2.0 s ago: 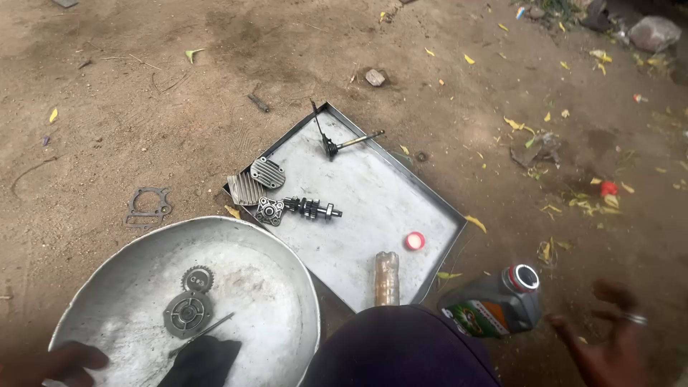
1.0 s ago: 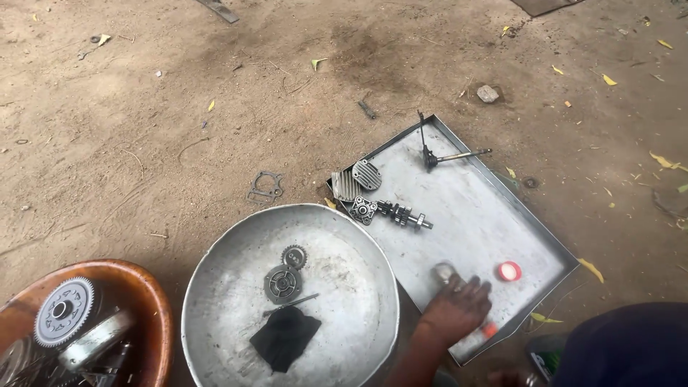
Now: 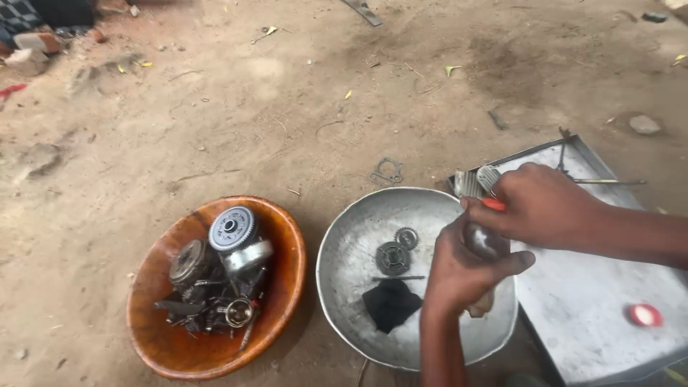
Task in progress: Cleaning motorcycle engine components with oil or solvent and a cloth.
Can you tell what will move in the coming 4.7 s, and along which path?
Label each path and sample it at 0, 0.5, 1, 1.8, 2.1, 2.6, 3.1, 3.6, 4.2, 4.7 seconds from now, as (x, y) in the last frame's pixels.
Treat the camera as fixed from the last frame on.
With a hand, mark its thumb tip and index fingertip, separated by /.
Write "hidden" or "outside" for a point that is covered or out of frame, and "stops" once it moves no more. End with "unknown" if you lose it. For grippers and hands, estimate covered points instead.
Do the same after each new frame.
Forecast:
small clear plastic bottle: (484, 256) (483, 215) (478, 264) (482, 232) (468, 272) (480, 207) (441, 143) (444, 171) (442, 179) (435, 171)
small orange bottle cap: (493, 203) (485, 166) (480, 196) (480, 175) (482, 202) (494, 173) (510, 105) (476, 127) stops
left hand: (520, 256)/(497, 228) (515, 217)/(466, 189) (507, 245)/(470, 212) (521, 216)/(454, 191) (513, 289)/(505, 229) (541, 216)/(498, 192) (510, 164)/(497, 108) (490, 167)/(477, 142) (491, 169)/(476, 141) (489, 162)/(473, 141)
right hand: (470, 215)/(515, 233) (466, 168)/(519, 187) (448, 205)/(490, 204) (453, 178)/(491, 190) (480, 215)/(488, 218) (495, 203)/(490, 190) (508, 122)/(476, 97) (463, 140)/(457, 123) (456, 143)/(461, 121) (477, 131)/(447, 112)

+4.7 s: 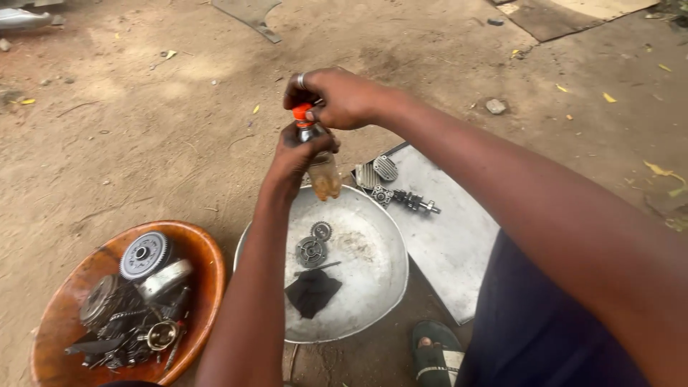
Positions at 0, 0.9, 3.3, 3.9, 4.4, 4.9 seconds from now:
small clear plastic bottle: (318, 159) (311, 191) (284, 207) (292, 208) (295, 210) (299, 216)
small orange bottle cap: (303, 112) (479, 101) hidden (385, 231) stops
grey motor oil bottle: hidden hidden (404, 168) (383, 188) (384, 190) (396, 186)
left hand: (334, 139)/(323, 125) (332, 167)/(318, 172) (276, 176)/(301, 191) (262, 185)/(296, 196) (270, 184)/(297, 197) (281, 186)/(302, 198)
right hand: (313, 114)/(288, 101) (474, 117)/(474, 106) (426, 175)/(416, 123) (394, 212)/(364, 153) (397, 213)/(358, 162) (410, 209)/(367, 163)

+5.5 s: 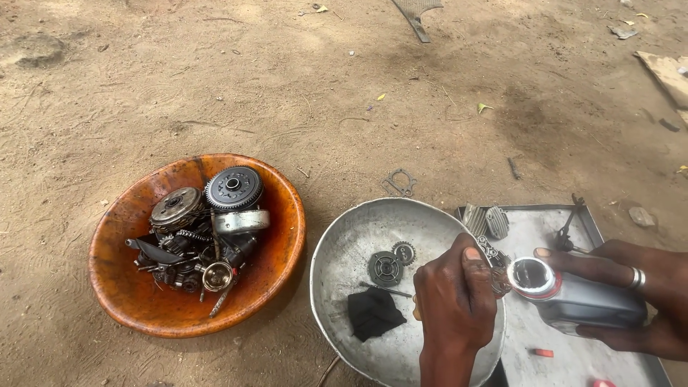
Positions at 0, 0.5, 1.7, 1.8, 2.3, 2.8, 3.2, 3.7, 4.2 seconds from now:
small clear plastic bottle: (473, 293) (472, 294) (457, 290) (455, 289) stops
grey motor oil bottle: (583, 298) (585, 297) (560, 282) (555, 279) (555, 275) (550, 270) (547, 265) stops
left hand: (473, 248)/(484, 267) (472, 246)/(483, 271) (449, 246)/(462, 272) (448, 246)/(459, 269) (447, 245)/(464, 269) (443, 244)/(458, 265) (436, 242)/(457, 267) (431, 243)/(457, 267) (412, 250)/(460, 270)
right hand: (591, 338)/(546, 253) (595, 339)/(542, 253) (568, 322)/(509, 243) (568, 322)/(511, 242) (572, 318)/(506, 241) (568, 314)/(500, 241) (559, 309)/(496, 237) stops

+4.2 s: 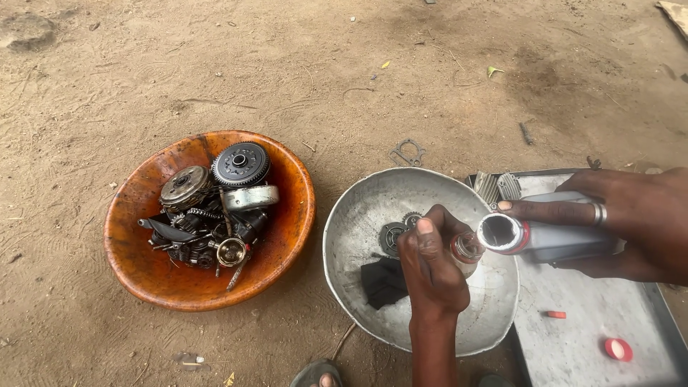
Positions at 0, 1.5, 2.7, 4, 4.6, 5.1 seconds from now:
left hand: (416, 222)/(466, 241) (424, 240)/(464, 246) (429, 238)/(466, 248) (438, 235)/(463, 248) (442, 233)/(462, 246) (426, 238)/(461, 245)
right hand: (567, 273)/(502, 208) (569, 270)/(500, 208) (576, 267)/(500, 209) (578, 258)/(496, 216) (578, 255)/(499, 216) (571, 260)/(495, 213)

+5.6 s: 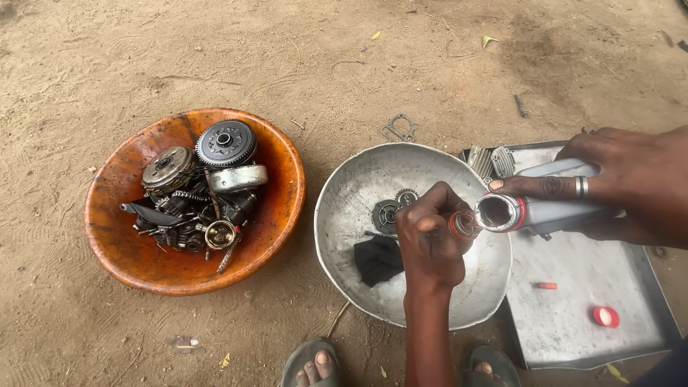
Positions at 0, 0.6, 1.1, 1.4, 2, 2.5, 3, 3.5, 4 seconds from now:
small clear plastic bottle: (459, 232) (461, 231) (462, 231) (461, 232) (462, 232) (463, 233) (465, 232) (440, 228) (430, 223)
grey motor oil bottle: (550, 199) (549, 200) (549, 200) (550, 199) (550, 199) (550, 202) (553, 215) (587, 244) (608, 324)
left hand: (435, 204)/(458, 225) (425, 217)/(458, 225) (428, 217)/(460, 226) (424, 217)/(458, 227) (427, 213)/(459, 228) (427, 213)/(460, 230) (430, 210)/(464, 227) (395, 218)/(437, 220) (379, 210)/(420, 207)
right hand: (563, 235)/(497, 188) (573, 237)/(500, 193) (580, 238)/(497, 193) (576, 239)/(498, 195) (576, 241)/(499, 194) (580, 242)/(498, 197) (570, 253)/(518, 167) (623, 283)/(610, 222) (649, 336)/(676, 302)

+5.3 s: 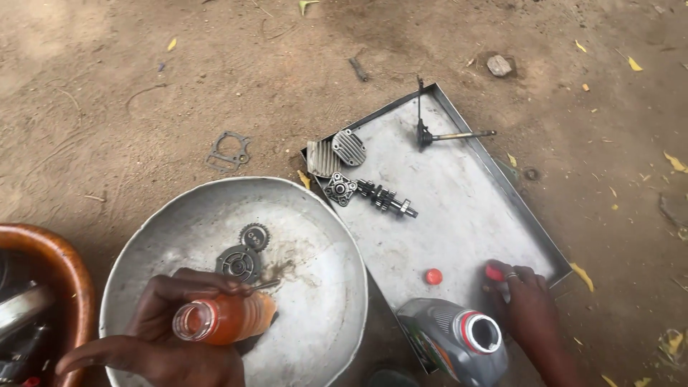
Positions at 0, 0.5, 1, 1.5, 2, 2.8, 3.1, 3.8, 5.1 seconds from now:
small clear plastic bottle: (228, 317) (253, 310) (229, 332) (192, 352) (200, 348) (203, 343) (205, 347) (176, 359) outside
small orange bottle cap: (433, 276) (433, 276) (433, 276) (433, 276) (433, 276) (433, 276) (433, 276) (424, 278) outside
wide red oil bottle cap: (496, 272) (497, 307) (486, 320) (479, 322) (468, 340) outside stops
left hand: (103, 359)/(203, 314) (90, 356)/(229, 288) (81, 376)/(229, 299) outside/(204, 315) outside/(222, 312) outside/(231, 308) outside/(237, 309) outside/(218, 313) outside/(130, 334)
right hand: (490, 289)/(503, 262) (509, 318)/(500, 286) (498, 341)/(490, 294) (484, 341)/(502, 297) (386, 307)/(391, 261) (428, 306)/(412, 269) (434, 285)/(416, 255) (413, 295)/(418, 275) outside

